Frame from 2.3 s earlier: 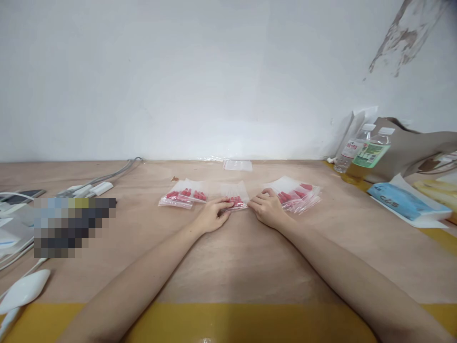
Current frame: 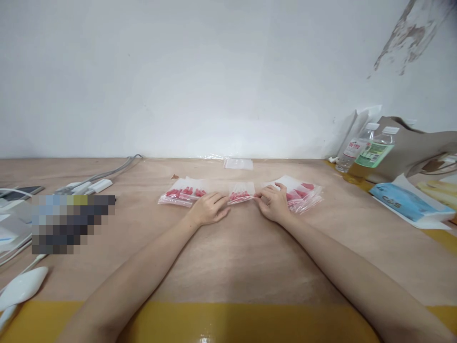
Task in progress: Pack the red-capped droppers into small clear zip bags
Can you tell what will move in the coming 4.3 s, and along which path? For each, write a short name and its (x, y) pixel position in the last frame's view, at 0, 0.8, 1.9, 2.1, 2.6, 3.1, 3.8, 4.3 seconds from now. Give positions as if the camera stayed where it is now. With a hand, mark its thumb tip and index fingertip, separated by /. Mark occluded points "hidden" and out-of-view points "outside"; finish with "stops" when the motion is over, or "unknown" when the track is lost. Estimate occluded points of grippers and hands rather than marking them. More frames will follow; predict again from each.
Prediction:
clear zip bag of red-capped droppers: (241, 192) (239, 193) (236, 194) (237, 195) (236, 197) (198, 191) (203, 190) (203, 190)
clear zip bag of red-capped droppers: hidden hidden hidden hidden hidden (275, 193) (242, 193) (241, 193)
left hand: (229, 208)/(230, 201) (226, 202)/(229, 201) (226, 204)/(230, 205) (224, 204)/(228, 206) (232, 206)/(238, 199) (200, 193)/(209, 189) (232, 213)/(238, 197) (234, 211)/(240, 201)
right hand: (255, 198)/(256, 200) (255, 197)/(254, 200) (245, 200)/(246, 205) (254, 200)/(253, 203) (250, 211)/(252, 204) (260, 208)/(257, 197) (252, 216)/(244, 195) (252, 203)/(247, 202)

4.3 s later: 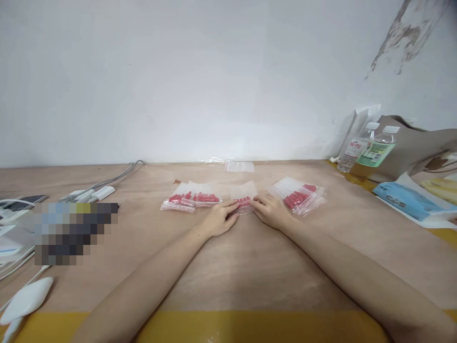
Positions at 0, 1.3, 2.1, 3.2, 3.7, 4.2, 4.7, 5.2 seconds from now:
clear zip bag of red-capped droppers: (243, 196) (240, 198) (237, 198) (213, 197) stops
clear zip bag of red-capped droppers: hidden hidden hidden (256, 200) (244, 199) stops
left hand: (238, 215)/(243, 204) (234, 209)/(236, 210) (227, 206)/(230, 205) (223, 211)/(218, 204) (245, 216)/(248, 205) (240, 213)/(244, 203) (232, 207)/(234, 209) (234, 206)/(234, 208)
right hand: (255, 205)/(249, 205) (241, 208)/(242, 212) (270, 198)/(273, 196) (258, 209)/(251, 198) (251, 215)/(244, 200) (261, 204)/(256, 204) (261, 203)/(260, 205) (260, 204)/(260, 204)

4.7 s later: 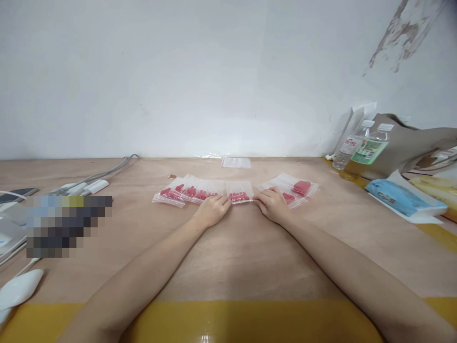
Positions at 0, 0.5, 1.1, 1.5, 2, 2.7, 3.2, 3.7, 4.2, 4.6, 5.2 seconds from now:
clear zip bag of red-capped droppers: (239, 192) (238, 192) (236, 193) (239, 193) (240, 193) (225, 189) (214, 193) stops
clear zip bag of red-capped droppers: (281, 192) (281, 192) (281, 192) (281, 192) (281, 192) (275, 195) (254, 196) (248, 193) stops
left hand: (227, 203)/(229, 204) (229, 202)/(229, 203) (231, 202)/(231, 205) (231, 203)/(229, 206) (231, 203)/(232, 204) (217, 194)/(226, 192) (219, 208)/(223, 197) (244, 209)/(248, 203) (241, 209)/(242, 202) (237, 202)/(238, 204) (237, 201)/(237, 203)
right hand: (256, 199)/(254, 201) (255, 200)/(255, 199) (239, 201)/(239, 204) (257, 198)/(256, 201) (255, 202)/(258, 202) (266, 202)/(269, 195) (242, 211)/(247, 200) (261, 204)/(255, 198) (264, 199)/(260, 202) (263, 198)/(264, 199) (245, 202)/(244, 201)

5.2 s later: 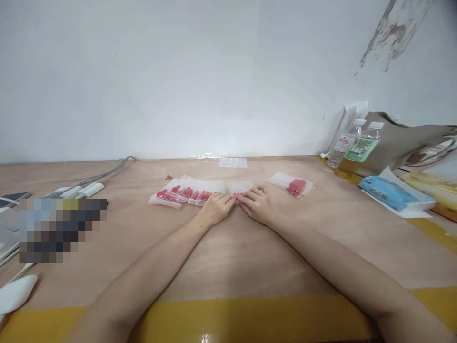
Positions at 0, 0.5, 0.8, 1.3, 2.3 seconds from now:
clear zip bag of red-capped droppers: (241, 192) (242, 194) (246, 193) (244, 193) (271, 195)
left hand: (234, 201)/(234, 203) (235, 202)/(234, 205) (235, 203)/(234, 206) (234, 203)/(232, 204) (270, 212)/(268, 196)
right hand: (242, 202)/(241, 201) (244, 200)/(245, 204) (260, 200)/(262, 204) (268, 196)/(274, 196) (287, 182)/(282, 181)

